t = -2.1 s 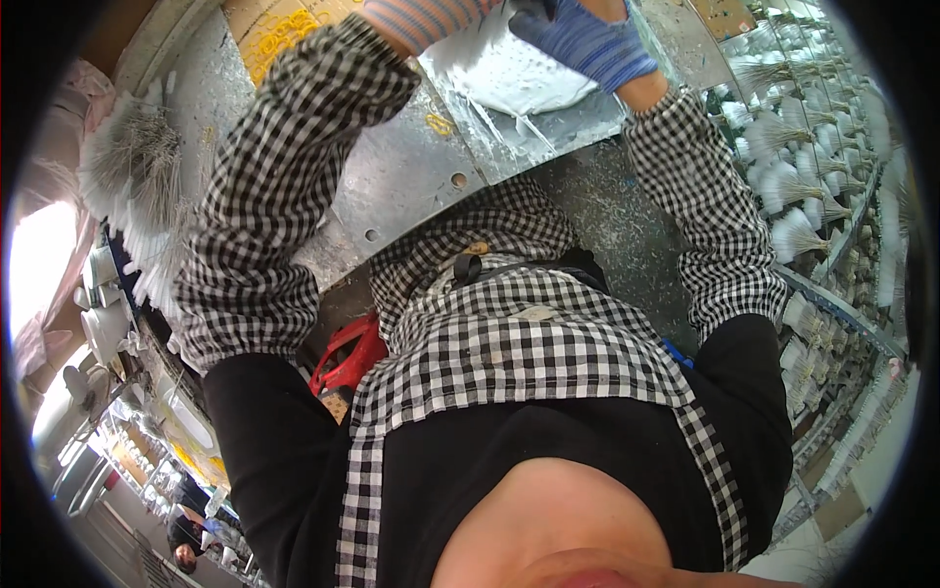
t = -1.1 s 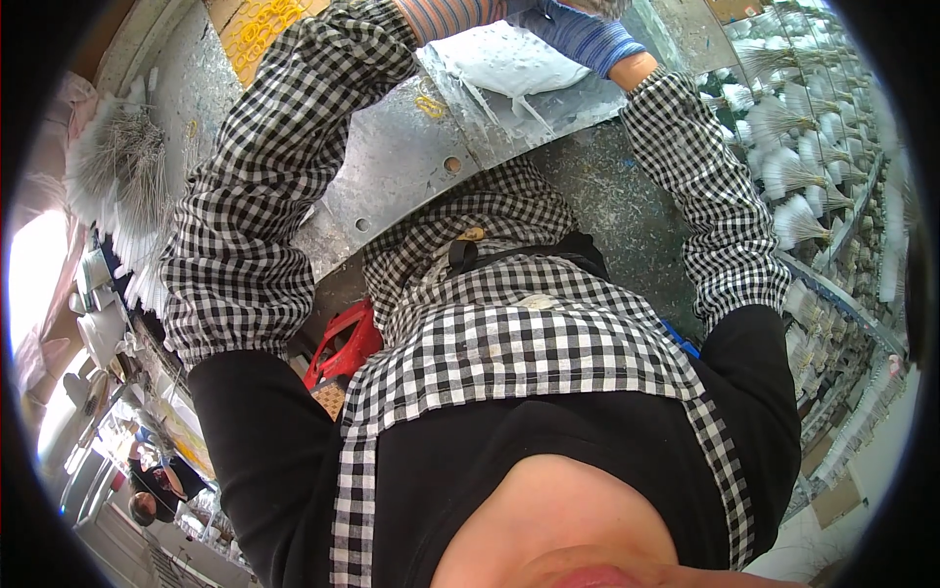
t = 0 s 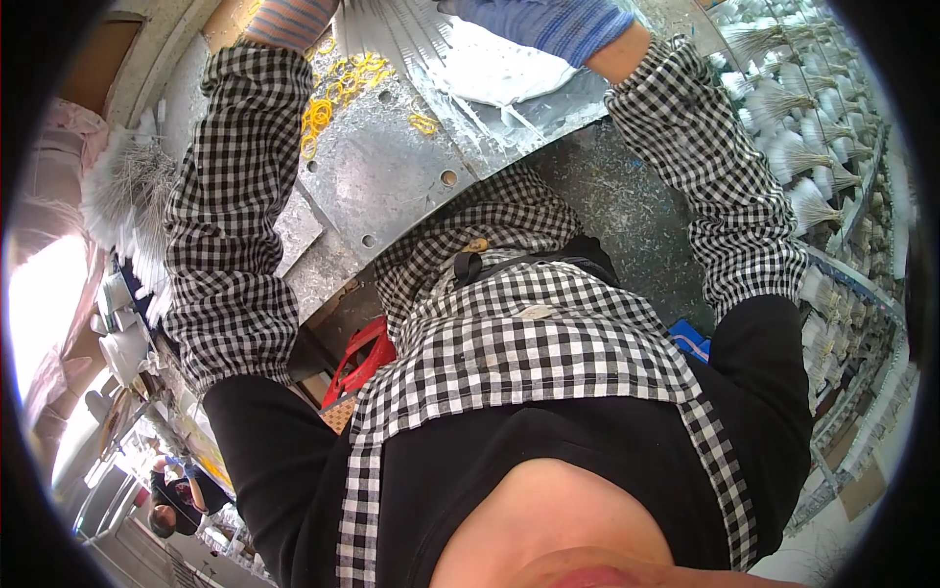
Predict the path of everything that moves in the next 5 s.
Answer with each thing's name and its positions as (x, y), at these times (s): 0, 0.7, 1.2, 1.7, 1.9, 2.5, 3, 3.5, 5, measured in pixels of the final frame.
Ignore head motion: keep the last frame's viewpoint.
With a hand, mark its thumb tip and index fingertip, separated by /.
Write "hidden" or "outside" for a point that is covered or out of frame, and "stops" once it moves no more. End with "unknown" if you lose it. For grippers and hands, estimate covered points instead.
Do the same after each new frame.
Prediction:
rubber-banded bundle of white wire brushes: (382, 21) (383, 16) (379, 4) outside outside (427, 1) hidden hidden outside
left hand: outside outside outside outside outside outside outside outside (498, 3)/outside
right hand: outside outside outside outside outside outside (479, 13)/(477, 1) (480, 12)/(486, 3) (497, 29)/(499, 11)

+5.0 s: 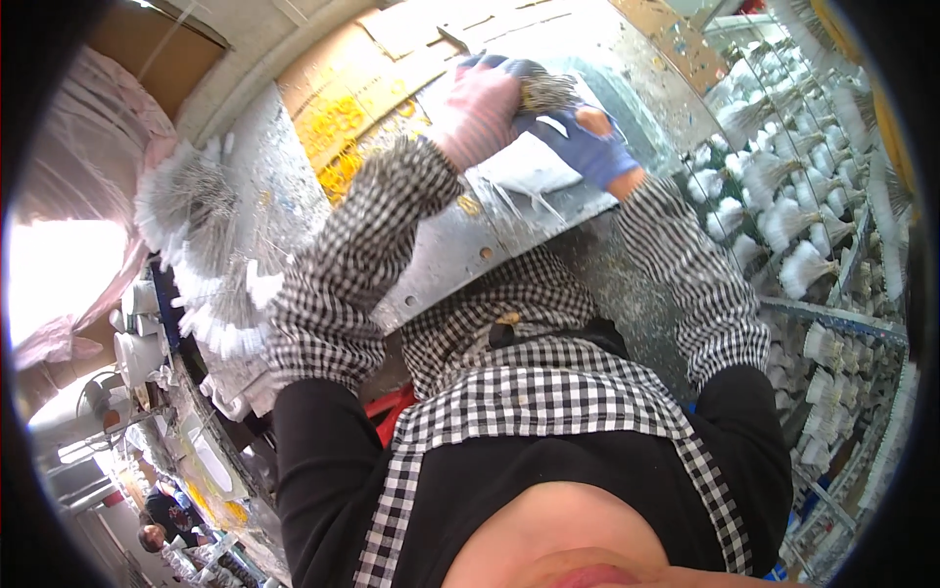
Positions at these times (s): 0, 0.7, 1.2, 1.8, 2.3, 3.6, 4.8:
rubber-banded bundle of white wire brushes: (517, 88) (411, 208) (397, 229) (359, 268) (445, 130) (506, 113) (303, 192)
left hand: (537, 106)/(532, 71) (431, 237)/(451, 207) (435, 257)/(423, 237) (314, 266)/(336, 222) (459, 100)/(441, 85) (523, 110)/(535, 98) (286, 228)/(308, 199)
right hand: (534, 127)/(537, 111) (566, 256)/(564, 245) (564, 261)/(560, 253) (574, 290)/(574, 277) (505, 197)/(505, 177) (520, 141)/(519, 128) (480, 264)/(490, 252)

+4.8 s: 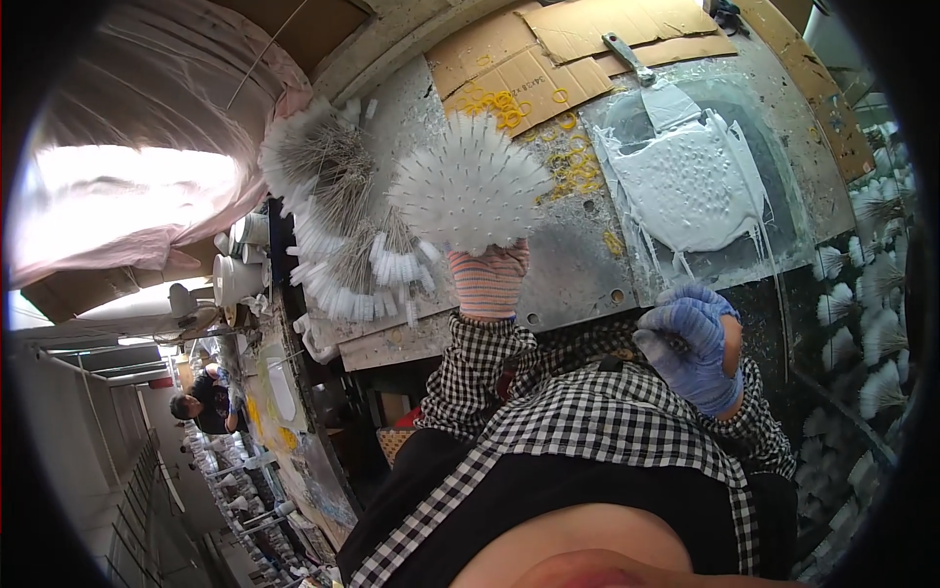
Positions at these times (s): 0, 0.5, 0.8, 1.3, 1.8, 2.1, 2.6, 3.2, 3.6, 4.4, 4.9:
rubber-banded bundle of white wire brushes: (470, 185) (464, 191) (466, 191) (481, 189) (507, 210) (538, 220) (547, 227) (579, 214) (594, 206) (632, 169) (669, 167)
left hand: (446, 218)/(474, 193) (438, 222)/(461, 197) (434, 223)/(461, 196) (436, 216)/(464, 186) (457, 221)/(482, 198) (487, 208)/(513, 190) (553, 208)/(532, 153) (574, 206)/(562, 129) (589, 211)/(583, 117) (659, 188)/(679, 156) (698, 184)/(705, 179)
right hand: (644, 332)/(657, 328) (634, 341)/(648, 336) (633, 338)/(643, 336) (636, 341)/(644, 335) (667, 320)/(676, 317) (698, 278)/(703, 276) (627, 249)/(618, 228) (623, 227)/(617, 219) (633, 224)/(634, 211) (671, 194)/(675, 173) (682, 183)/(681, 164)

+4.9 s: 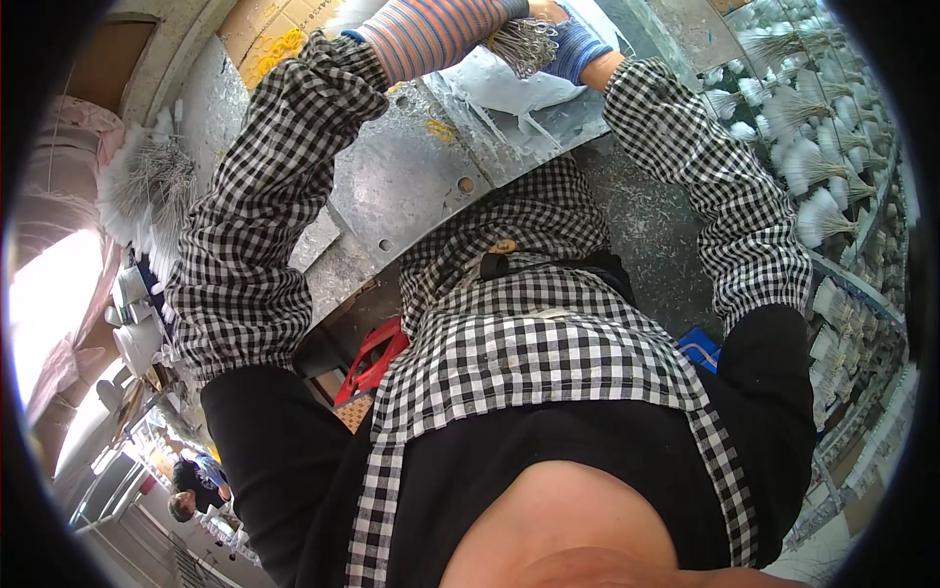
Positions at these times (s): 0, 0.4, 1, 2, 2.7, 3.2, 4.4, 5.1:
rubber-banded bundle of white wire brushes: (470, 25) (484, 20) (432, 79) (137, 166) (134, 187) (116, 174) outside hidden
loose bunch of white wire brushes: (220, 243) (220, 243) (220, 243) (220, 243) (220, 243) (220, 243) (220, 243) (238, 276)
left hand: (499, 19)/(507, 10) (503, 20)/(514, 11) (347, 60)/(373, 39) (90, 191)/(87, 172) (83, 195)/(83, 193) (87, 160)/(70, 189) (177, 57)/(135, 77) (278, 257)/(241, 224)
right hand: (504, 43)/(498, 25) (510, 52)/(508, 30) outside (65, 138)/(65, 133) (55, 166)/(54, 170) unknown

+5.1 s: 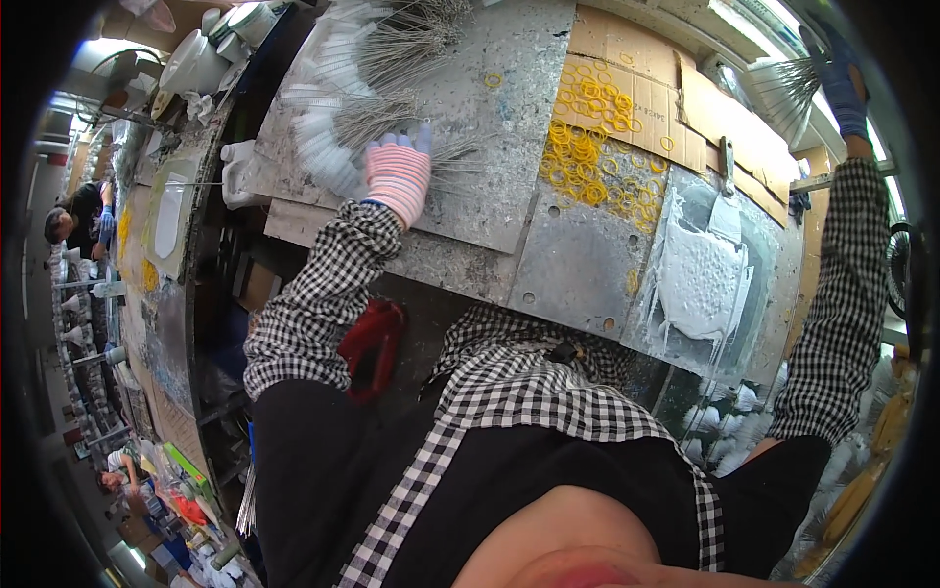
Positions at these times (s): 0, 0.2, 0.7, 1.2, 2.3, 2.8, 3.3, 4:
loose bunch of white wire brushes: (394, 156) (368, 146) (370, 169) (371, 185) (383, 203) (362, 211) (334, 222) (594, 235)
left hand: (413, 177)/(421, 126) (381, 131)/(399, 90) (380, 179)/(392, 146) (397, 203)/(399, 161) (407, 205)/(417, 174) (401, 205)/(407, 185) (343, 201)/(341, 188) (624, 257)/(641, 223)
right hand: (809, 37)/(815, 20) (673, 71)/(671, 28) (468, 171)/(462, 151) (384, 148)/(379, 137) (593, 280)/(590, 266) (387, 165)/(376, 160) (417, 128)/(408, 116) (565, 249)/(581, 217)

